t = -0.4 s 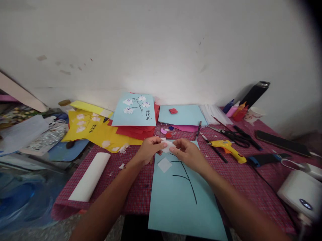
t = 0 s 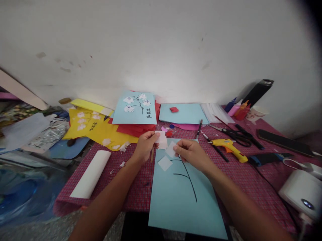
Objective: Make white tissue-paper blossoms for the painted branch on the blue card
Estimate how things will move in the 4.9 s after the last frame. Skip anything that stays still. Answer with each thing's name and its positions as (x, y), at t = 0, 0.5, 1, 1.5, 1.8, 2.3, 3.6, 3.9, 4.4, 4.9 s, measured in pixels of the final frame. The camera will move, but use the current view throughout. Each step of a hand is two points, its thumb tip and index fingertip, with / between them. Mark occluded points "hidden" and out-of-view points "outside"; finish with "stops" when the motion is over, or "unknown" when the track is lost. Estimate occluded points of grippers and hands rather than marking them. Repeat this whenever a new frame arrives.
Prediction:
white tissue square: (172, 149) (173, 168) stops
white tissue square: hidden hidden (169, 148) (171, 176) stops
left hand: (160, 134)/(160, 137) (163, 137)/(161, 141) (168, 145)/(167, 148) (160, 143)/(163, 141) (158, 148)/(163, 145) (159, 145)/(159, 147) (169, 145)/(166, 148) (169, 145)/(165, 148) (172, 149)/(171, 152) (168, 144)/(168, 149)
right hand: (174, 148)/(177, 154) (171, 157)/(173, 157) (174, 148)/(173, 146) (172, 166)/(171, 167) (172, 157)/(172, 159) (172, 155)/(173, 158) (176, 143)/(179, 147) (174, 147)/(176, 151) (174, 145)/(174, 149) (174, 147)/(176, 145)

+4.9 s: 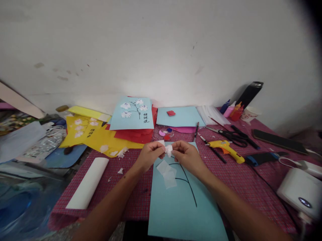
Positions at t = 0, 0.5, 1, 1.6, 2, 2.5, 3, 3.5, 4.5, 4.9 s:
left hand: (165, 148)/(165, 153) (166, 148)/(166, 152) (166, 148)/(165, 152) (165, 150)/(165, 152) (166, 153)/(168, 155) (163, 151)/(164, 153) (163, 149)/(162, 151) (162, 147)/(161, 149) (162, 148)/(165, 140) (165, 150)/(168, 150)
right hand: (171, 151)/(173, 149) (171, 152)/(171, 153) (174, 146)/(173, 151) (170, 152)/(167, 154) (171, 151)/(173, 156) (173, 150)/(174, 156) (175, 146)/(175, 154) (176, 145)/(176, 153) (175, 148)/(172, 151) (174, 148)/(172, 151)

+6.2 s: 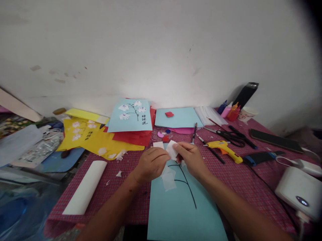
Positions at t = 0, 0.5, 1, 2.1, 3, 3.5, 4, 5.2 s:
layered white tissue square: (173, 149) (175, 147) (168, 154) (164, 150) (165, 155) stops
thin white tissue square: (168, 153) (168, 174) stops
left hand: (164, 160)/(171, 160) (162, 169)/(168, 170) (167, 154)/(167, 153) (165, 150)/(166, 154) (166, 154)/(165, 154) (164, 150)/(165, 149) (165, 152)/(167, 148) (165, 152)/(163, 154)
right hand: (175, 144)/(173, 151) (177, 143)/(177, 150) (169, 151)/(171, 158) stops

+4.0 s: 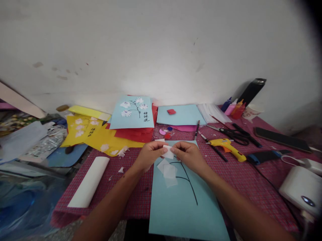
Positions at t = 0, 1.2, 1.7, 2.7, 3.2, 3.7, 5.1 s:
left hand: (167, 149)/(168, 146) (167, 149)/(165, 151) (164, 145)/(163, 150) (169, 151)/(171, 149) stops

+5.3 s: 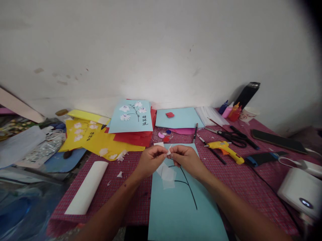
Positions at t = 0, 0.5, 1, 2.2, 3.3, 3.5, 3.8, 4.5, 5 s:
left hand: (167, 155)/(168, 153) (169, 156)/(169, 153) (168, 156)/(169, 152) (168, 155)/(170, 152) (167, 154)/(170, 153) (166, 154)/(169, 153) (169, 155)/(170, 153) (166, 152)/(167, 154) (161, 147)/(162, 149)

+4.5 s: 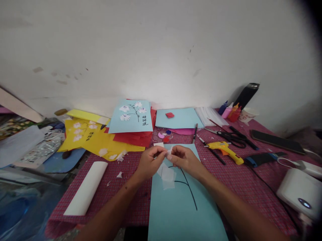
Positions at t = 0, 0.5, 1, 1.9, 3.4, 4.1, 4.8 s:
layered white tissue square: (169, 155) (167, 152) (169, 152) (167, 156) (165, 150) (164, 149) (167, 154)
left hand: (166, 153)/(167, 154) (161, 147)/(162, 149) (167, 156)/(166, 146) (165, 152)/(166, 154) (158, 145)/(161, 145) (165, 149)/(166, 148) (164, 152)/(167, 152)
right hand: (168, 156)/(171, 158) (172, 152)/(173, 158) (172, 153)/(175, 159) (169, 158)/(169, 160) (173, 150)/(174, 157) (171, 156)/(166, 156) (168, 156)/(168, 157)

